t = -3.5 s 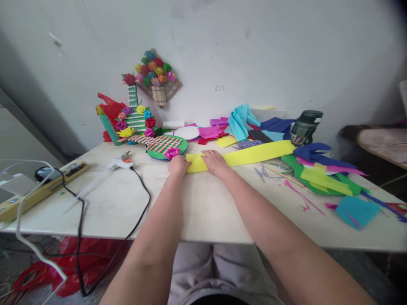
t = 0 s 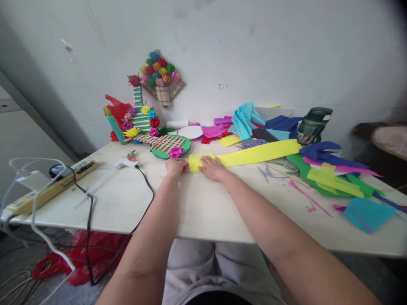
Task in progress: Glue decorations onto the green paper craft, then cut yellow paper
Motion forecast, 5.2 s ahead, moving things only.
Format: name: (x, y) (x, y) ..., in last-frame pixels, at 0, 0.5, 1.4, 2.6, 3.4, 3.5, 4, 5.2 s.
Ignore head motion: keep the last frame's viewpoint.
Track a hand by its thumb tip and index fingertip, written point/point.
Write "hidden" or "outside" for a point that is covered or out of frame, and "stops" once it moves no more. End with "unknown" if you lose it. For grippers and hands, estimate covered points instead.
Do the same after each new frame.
right hand: (200, 166)/(200, 159) (199, 166)/(200, 159) (198, 171)/(196, 158) (199, 172)/(196, 160) (199, 171)/(195, 160) (198, 171)/(195, 159) (210, 164)/(207, 157) (213, 163)/(210, 157)

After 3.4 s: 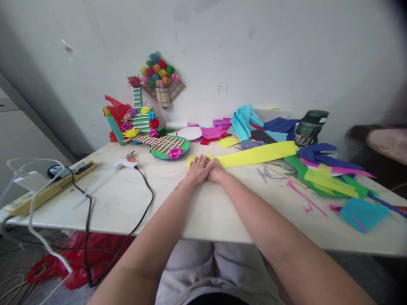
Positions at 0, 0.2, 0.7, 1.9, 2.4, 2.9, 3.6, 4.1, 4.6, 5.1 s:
left hand: (212, 162)/(207, 157) (212, 162)/(206, 157) (215, 165)/(209, 159) (221, 175)/(210, 160) (221, 174)/(210, 161) (203, 160)/(202, 156) (220, 174)/(210, 162) (218, 176)/(208, 155) (218, 179)/(207, 154) (209, 170)/(204, 152)
right hand: (198, 172)/(194, 161) (197, 172)/(194, 160) (210, 165)/(207, 158) (212, 164)/(209, 158) unknown

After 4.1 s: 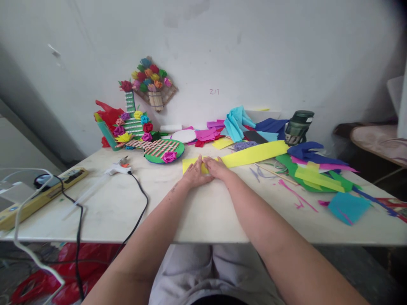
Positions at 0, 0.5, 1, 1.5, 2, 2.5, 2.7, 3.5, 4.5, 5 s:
left hand: (213, 178)/(203, 158) (213, 180)/(202, 156) (204, 172)/(199, 154) (181, 162)/(176, 167) (189, 166)/(183, 167) (191, 160)/(188, 161) (196, 162)/(190, 159) (198, 168)/(198, 154) (199, 169)/(201, 159) (197, 169)/(203, 159)
right hand: (206, 164)/(201, 160) (202, 166)/(199, 160) (199, 170)/(198, 161) unknown

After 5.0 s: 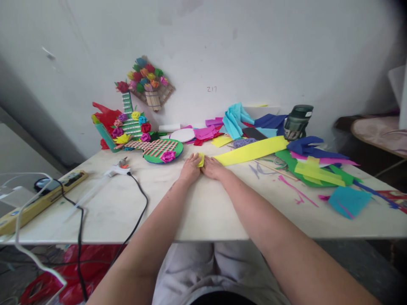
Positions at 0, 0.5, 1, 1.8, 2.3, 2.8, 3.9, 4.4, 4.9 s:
long yellow paper strip: (238, 155) (239, 154) (239, 155) (239, 155) (239, 155) (239, 154) (241, 155) (242, 152) (245, 150)
left hand: (197, 168)/(202, 157) (198, 167)/(201, 158) (200, 168)/(204, 160) (209, 172)/(202, 157) (208, 176)/(202, 156) (194, 161)/(187, 157) (205, 157)/(203, 155) (205, 156)/(205, 152) (204, 156)/(205, 151)
right hand: (200, 165)/(200, 157) (200, 166)/(201, 158) (201, 167)/(200, 155) (201, 162)/(198, 158) (201, 166)/(199, 157) (201, 166)/(199, 159) (203, 159)/(203, 151) (222, 148)/(221, 147) (229, 148)/(227, 147)

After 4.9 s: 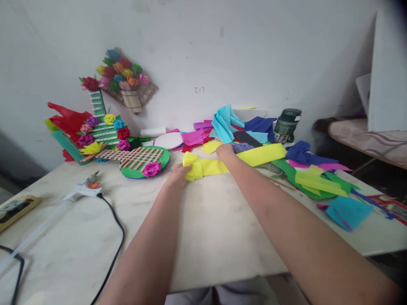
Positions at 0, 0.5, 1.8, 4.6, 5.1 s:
long yellow paper strip: (239, 158) (239, 158) (231, 157) (214, 146) (212, 147)
black-handled scissors: hidden hidden (215, 151) (210, 158) (205, 157)
left hand: (194, 166)/(195, 161) (194, 165)/(194, 161) (187, 165)/(186, 160) (181, 160)/(179, 156) (181, 159)/(178, 155)
right hand: (221, 155)/(219, 153) (212, 141)/(210, 139) (209, 154)/(208, 153) (206, 153)/(206, 160) (211, 162)/(202, 159)

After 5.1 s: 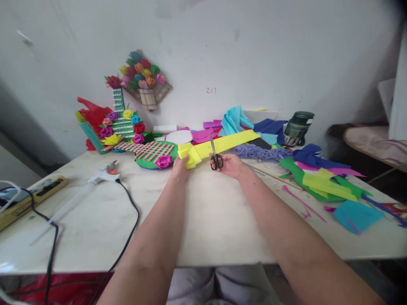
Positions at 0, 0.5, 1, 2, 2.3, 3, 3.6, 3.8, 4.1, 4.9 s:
black-handled scissors: (214, 153) (214, 157) (215, 152) (227, 152) (224, 153) (207, 163) (206, 159) (199, 160) (195, 162) (211, 159)
right hand: (220, 158)/(211, 155) (210, 157)/(211, 156) (215, 158)/(218, 152) (221, 158)/(227, 156) (221, 156)/(221, 157) (208, 172)/(204, 164) (208, 170)/(206, 166) (209, 167)/(203, 163) (204, 172)/(199, 167) (220, 161)/(210, 160)

